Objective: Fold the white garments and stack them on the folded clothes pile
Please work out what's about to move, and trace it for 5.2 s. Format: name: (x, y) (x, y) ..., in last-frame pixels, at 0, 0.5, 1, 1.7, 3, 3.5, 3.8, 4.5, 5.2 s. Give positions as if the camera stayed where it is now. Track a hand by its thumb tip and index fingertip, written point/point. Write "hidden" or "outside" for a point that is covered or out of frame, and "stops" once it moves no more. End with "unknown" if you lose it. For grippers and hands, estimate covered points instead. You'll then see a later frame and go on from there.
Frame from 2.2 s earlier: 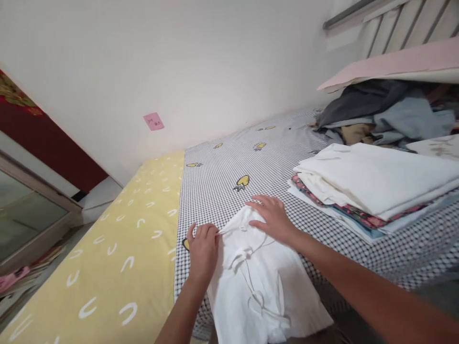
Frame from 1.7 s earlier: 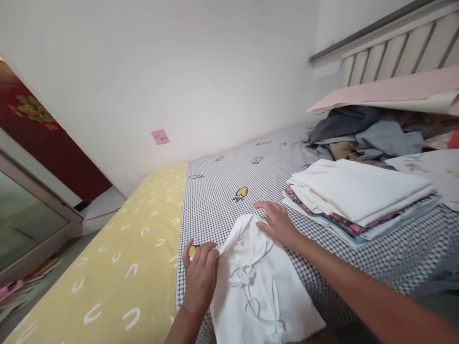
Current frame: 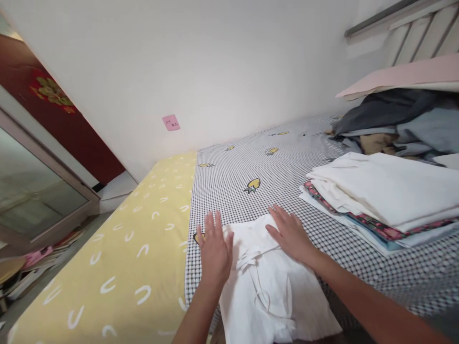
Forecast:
white garment with ties: (270, 279) (271, 281) (263, 285) (270, 282) (262, 275) (265, 279) (264, 278) (261, 288) (264, 282)
left hand: (225, 233)/(218, 216) (234, 242)/(227, 229) (202, 242)/(193, 232) (225, 239)/(223, 231) (241, 320)/(235, 315) (238, 321)/(238, 311) (237, 325)/(234, 305) (237, 332)/(235, 316) (238, 332)/(235, 313)

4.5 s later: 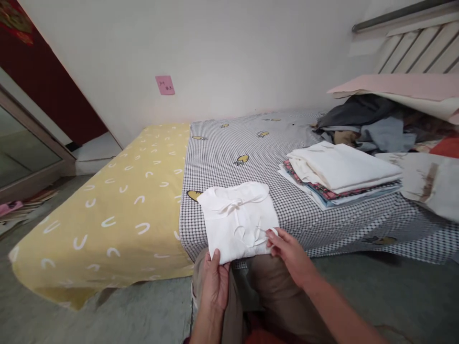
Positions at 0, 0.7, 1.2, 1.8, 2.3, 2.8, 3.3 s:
right hand: (267, 232)/(268, 240) (296, 220)/(292, 231) (288, 221)/(287, 234) (276, 225)/(273, 224) (253, 241)/(241, 243) (256, 232)/(252, 222) (257, 228)/(254, 219)

